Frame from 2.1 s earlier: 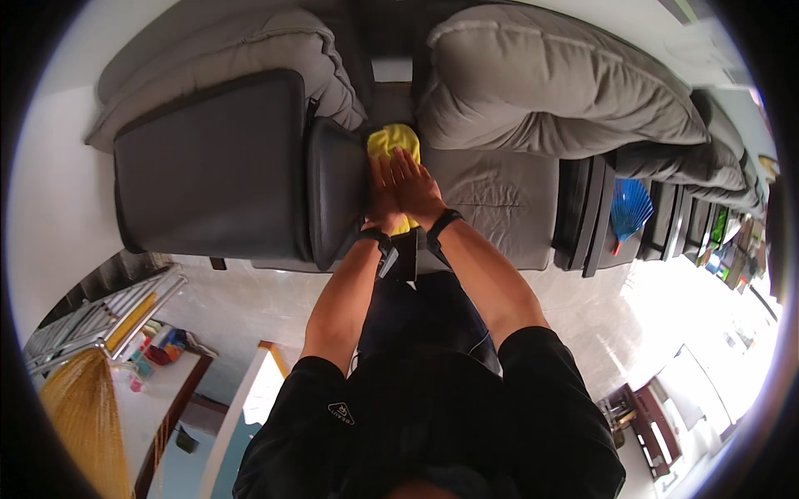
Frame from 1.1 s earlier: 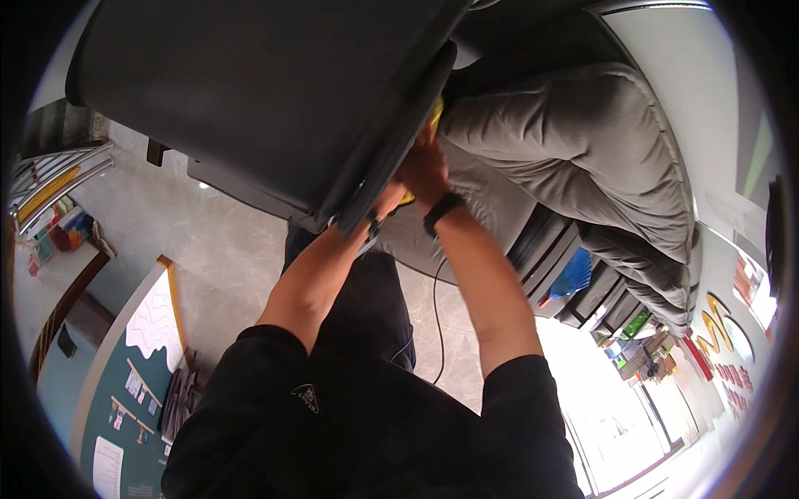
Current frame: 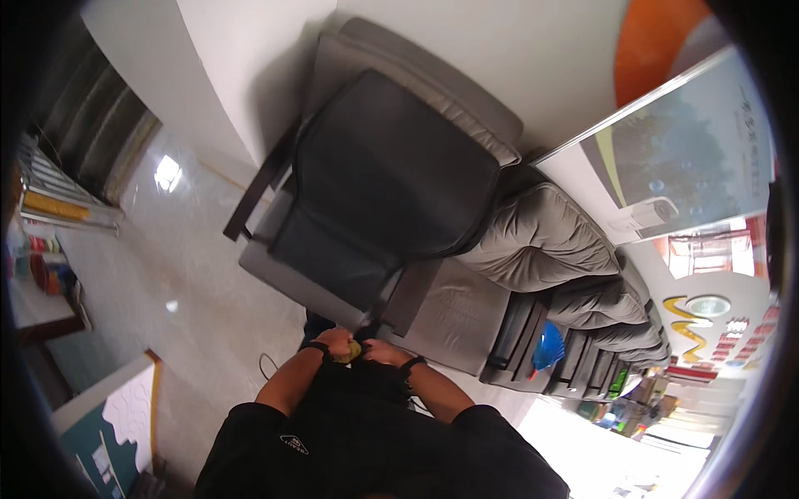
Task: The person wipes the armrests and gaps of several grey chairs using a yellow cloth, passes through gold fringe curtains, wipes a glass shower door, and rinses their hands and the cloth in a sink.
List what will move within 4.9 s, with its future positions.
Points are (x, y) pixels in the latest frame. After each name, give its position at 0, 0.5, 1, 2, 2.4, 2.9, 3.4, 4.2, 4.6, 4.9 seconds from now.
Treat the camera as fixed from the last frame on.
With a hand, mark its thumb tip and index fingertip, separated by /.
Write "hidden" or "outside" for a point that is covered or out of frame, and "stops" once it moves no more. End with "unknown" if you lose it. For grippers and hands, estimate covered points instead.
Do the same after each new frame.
yellow and grey cloth: (352, 351) (353, 330) (392, 346) (536, 143) (389, 23) (369, 38) (436, 83) (429, 77) (353, 45) (389, 208)
left hand: (350, 351)/(347, 344) (347, 317)/(350, 318) (395, 340)/(409, 333) (491, 89)/(529, 90) (351, 24)/(368, 5) (359, 28)/(360, 30) (422, 82)/(436, 71) (408, 69)/(420, 65) (325, 39)/(337, 28) (341, 190)/(362, 169)
right hand: (362, 358)/(360, 345) (368, 319)/(368, 315) (399, 361)/(403, 353) (580, 163)/(577, 143) (426, 19)/(413, 15) (369, 48)/(363, 47) (441, 89)/(435, 80) (439, 93)/(426, 78) (395, 43)/(367, 36) (439, 242)/(415, 210)

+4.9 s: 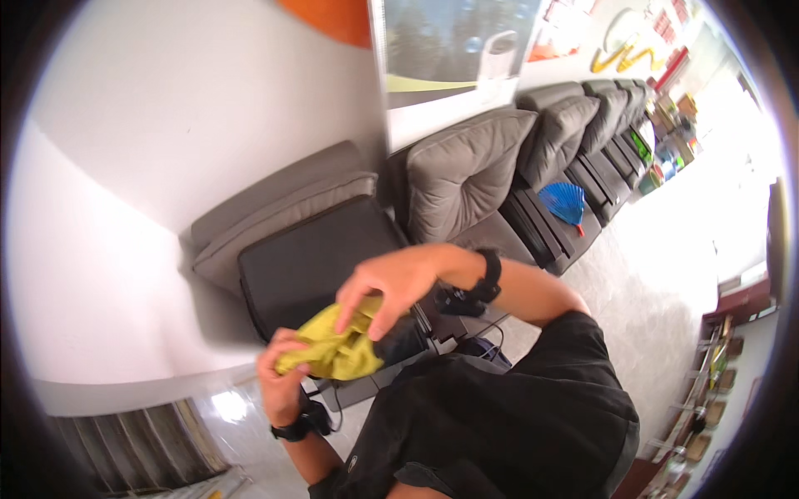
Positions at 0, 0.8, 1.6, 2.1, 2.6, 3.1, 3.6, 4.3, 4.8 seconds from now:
yellow and grey cloth: (335, 346) (578, 355) outside outside hidden hidden hidden hidden outside
left hand: (307, 366)/(301, 341) (537, 371)/(552, 344) outside outside unknown
right hand: (375, 331)/(345, 330) (601, 358)/(588, 350) (399, 482)/(396, 480) outside unknown

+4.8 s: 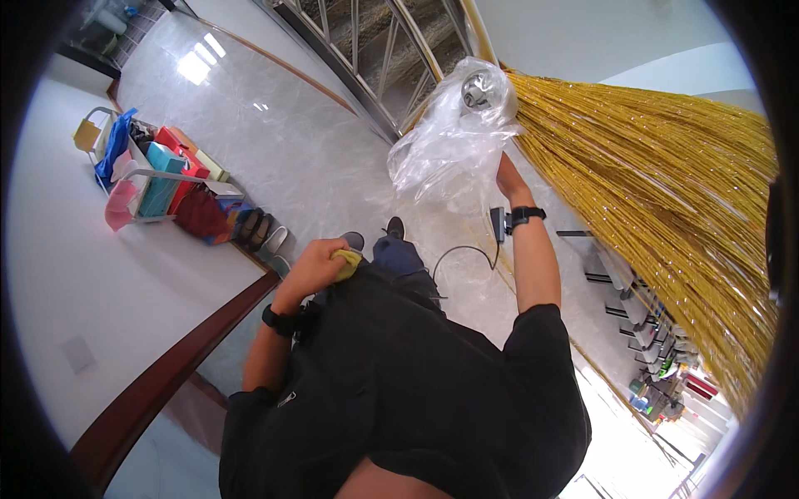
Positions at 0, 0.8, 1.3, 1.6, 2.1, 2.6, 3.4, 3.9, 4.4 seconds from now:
yellow and grey cloth: (347, 262) (378, 262) (343, 263) (332, 267) (313, 264) (327, 253) (314, 269) (336, 246) (335, 209)
bunch of gold fringe curtain strands: (499, 187) (524, 166) (657, 57) (400, 93) (372, 36) outside outside (475, 23) outside
left hand: (342, 259)/(345, 258) (373, 263)/(375, 260) (337, 265)/(344, 264) (328, 264)/(333, 264) (311, 261)/(314, 263) (321, 247)/(327, 246) (310, 263)/(316, 262) (333, 239)/(337, 242) (334, 203)/(339, 205)
right hand: (479, 155)/(482, 138) (528, 141)/(498, 133) unknown

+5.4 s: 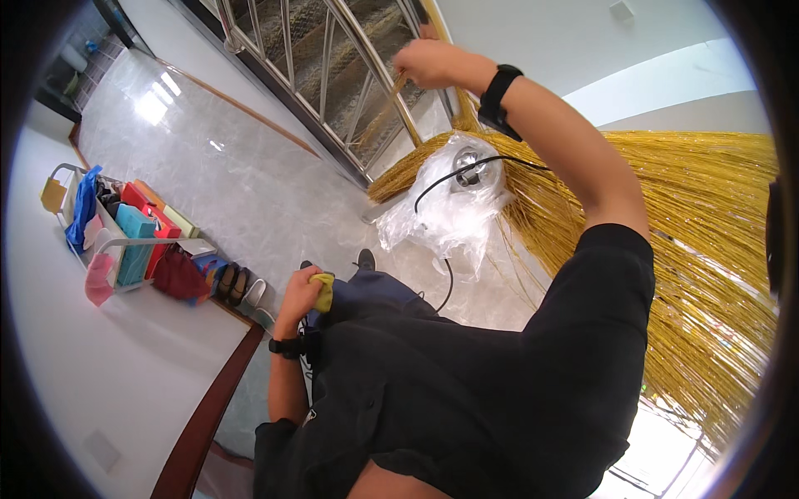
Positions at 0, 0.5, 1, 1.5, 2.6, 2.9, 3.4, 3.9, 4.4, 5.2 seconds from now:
yellow and grey cloth: (323, 292) (302, 301) (276, 289) (267, 297) (350, 301) (380, 301) (402, 301) (367, 307) (338, 299) (288, 230)
bunch of gold fringe curtain strands: (399, 85) (365, 138) (509, 266) (519, 368) (496, 345) (510, 370) (510, 370) (590, 425) (573, 357) (532, 322)
left hand: (319, 283)/(325, 283) (298, 295)/(304, 295) (273, 283)/(281, 283) (266, 282)/(273, 282) (414, 340)/(438, 299) (419, 316)/(425, 298) (415, 291)/(416, 286) (387, 298)/(384, 294) (358, 285)/(354, 281) (311, 220)/(312, 221)
right hand: (413, 74)/(408, 72) (390, 115)/(386, 113) (256, 172)/(257, 170) (230, 250)/(224, 246) (213, 319)/(212, 311) (291, 274)/(298, 269) (515, 415)/(528, 433) (585, 444)/(598, 404) (564, 367)/(593, 334) (537, 298)/(544, 289)

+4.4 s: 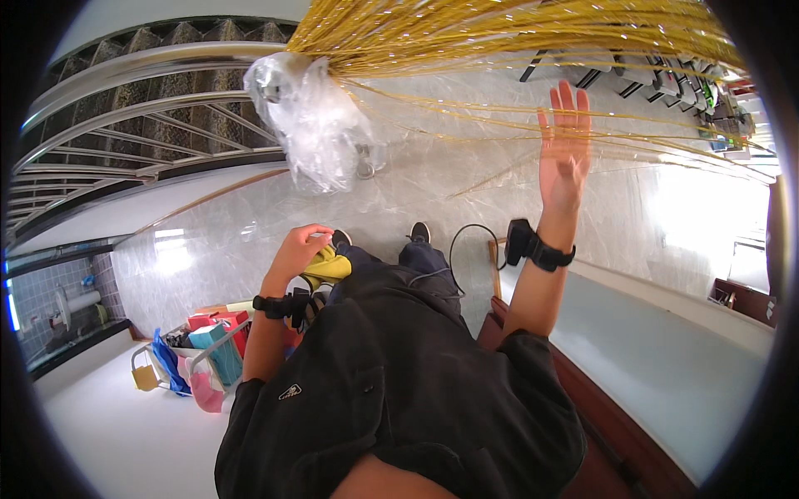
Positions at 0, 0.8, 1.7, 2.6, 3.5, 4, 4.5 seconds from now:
yellow and grey cloth: (326, 263) (258, 247) (230, 255) (214, 229) (333, 289) (247, 270) (199, 203)
bunch of gold fringe curtain strands: (564, 131) (401, 137) (260, 273) (297, 261) (462, 411) (407, 267) (293, 154)
left hand: (328, 239)/(329, 238) (263, 225)/(269, 225) (227, 234)/(232, 233) (256, 245)/(265, 205) (344, 272)/(347, 274) (242, 236)/(249, 246) (191, 177)/(197, 186)
right hand: (562, 152)/(581, 88) (415, 108)/(425, 92) (183, 262)/(180, 260) (221, 271)/(221, 283) outside (540, 267)/(517, 258) (143, 103)/(134, 132)

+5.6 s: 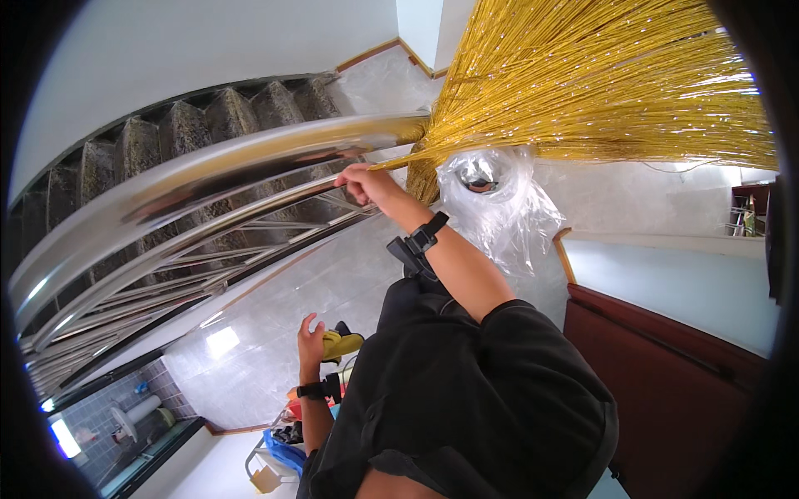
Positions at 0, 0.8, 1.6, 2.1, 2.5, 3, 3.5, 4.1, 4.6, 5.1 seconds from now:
yellow and grey cloth: (341, 343) (348, 332) (304, 347) (287, 383) (256, 419) (207, 416) (183, 422) (114, 418) (76, 391) (66, 392)
bunch of gold fringe curtain strands: (393, 163) (407, 188) hidden hidden hidden hidden hidden hidden hidden hidden
left hand: (320, 325)/(315, 316) (332, 319)/(331, 310) (303, 325)/(307, 318) (274, 386)/(268, 368) (247, 427)/(234, 415) (215, 428)/(214, 425) (187, 440)/(187, 440) (118, 426)/(115, 427) (80, 389)/(73, 392) (60, 390)/(57, 391)
right hand: (342, 175)/(337, 190) (372, 207)/(388, 201) (362, 287)/(361, 281) (294, 374)/(272, 360) (265, 412)/(268, 409) (199, 410)/(202, 405) (174, 405)/(177, 404) (100, 400)/(99, 402) (81, 396)/(74, 393) (59, 394)/(52, 390)

